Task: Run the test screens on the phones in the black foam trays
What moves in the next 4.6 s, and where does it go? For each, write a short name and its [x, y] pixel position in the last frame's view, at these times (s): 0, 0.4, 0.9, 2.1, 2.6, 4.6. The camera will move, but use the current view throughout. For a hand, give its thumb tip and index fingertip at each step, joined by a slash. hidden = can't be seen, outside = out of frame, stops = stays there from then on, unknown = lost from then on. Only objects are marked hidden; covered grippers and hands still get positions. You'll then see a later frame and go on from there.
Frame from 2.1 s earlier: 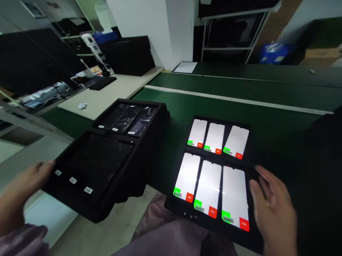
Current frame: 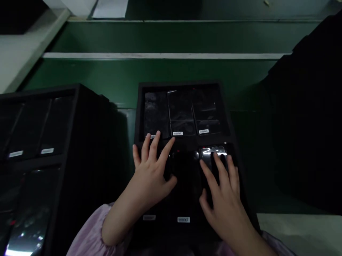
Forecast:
left hand: [167, 171]/[173, 139] [167, 172]/[172, 141] [167, 168]/[164, 140] [167, 169]/[163, 146] [165, 167]/[159, 144] unknown
right hand: [207, 185]/[201, 160] [211, 189]/[204, 180] [190, 195]/[196, 176] [220, 173]/[228, 167] [198, 188]/[226, 169] [226, 200]/[214, 196]

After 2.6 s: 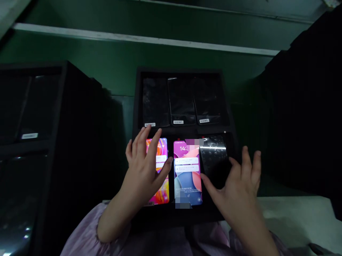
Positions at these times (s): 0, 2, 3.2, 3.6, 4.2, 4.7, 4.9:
right hand: [199, 172]/[225, 156] [227, 182]/[215, 179] [215, 193]/[205, 190] [186, 200]/[178, 197] [209, 169]/[197, 151] [205, 101]/[211, 101] [209, 93]/[211, 96]

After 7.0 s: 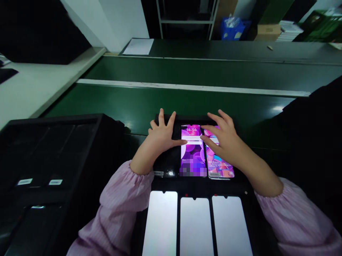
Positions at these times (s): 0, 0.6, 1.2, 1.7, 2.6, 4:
left hand: [184, 141]/[171, 111] [179, 139]/[171, 110] [177, 142]/[167, 109] [165, 129]/[148, 106] [176, 144]/[164, 109] [161, 152]/[152, 115]
right hand: [200, 134]/[200, 126] [202, 131]/[205, 129] [217, 154]/[210, 146] [223, 151]/[214, 140] [207, 158]/[200, 154] [226, 164]/[217, 169]

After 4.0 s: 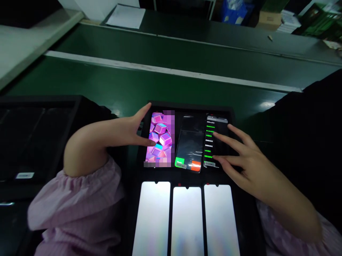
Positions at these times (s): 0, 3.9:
left hand: [154, 142]/[144, 102] outside
right hand: [221, 156]/[211, 160] [243, 222]/[223, 178]

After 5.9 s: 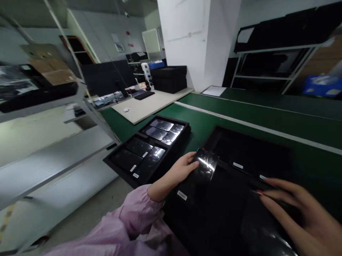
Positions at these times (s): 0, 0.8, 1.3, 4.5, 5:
black smartphone with white label: [196, 178] [193, 199] [188, 193] stops
left hand: [201, 161]/[201, 154] [200, 195]/[211, 168] [207, 183]/[215, 165] [193, 180]/[195, 154] [197, 173]/[190, 154]
right hand: [260, 194]/[260, 184] [256, 229]/[240, 215] [234, 246]/[226, 214] outside/[251, 250] [233, 241]/[224, 218]

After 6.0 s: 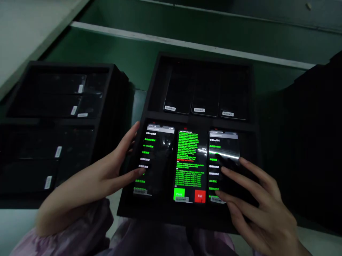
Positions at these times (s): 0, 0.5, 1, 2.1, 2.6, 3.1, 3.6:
left hand: [144, 164]/[135, 119] [139, 168]/[132, 122] [140, 177]/[139, 129] [151, 123]/[148, 87] [193, 87]/[189, 65] [185, 83]/[184, 67] [184, 81]/[187, 74]
right hand: [230, 195]/[217, 195] [194, 222]/[180, 196] [237, 199]/[221, 197] [224, 156]/[212, 146] [237, 91]/[241, 93] [232, 73]/[237, 77] [224, 91]/[209, 82]

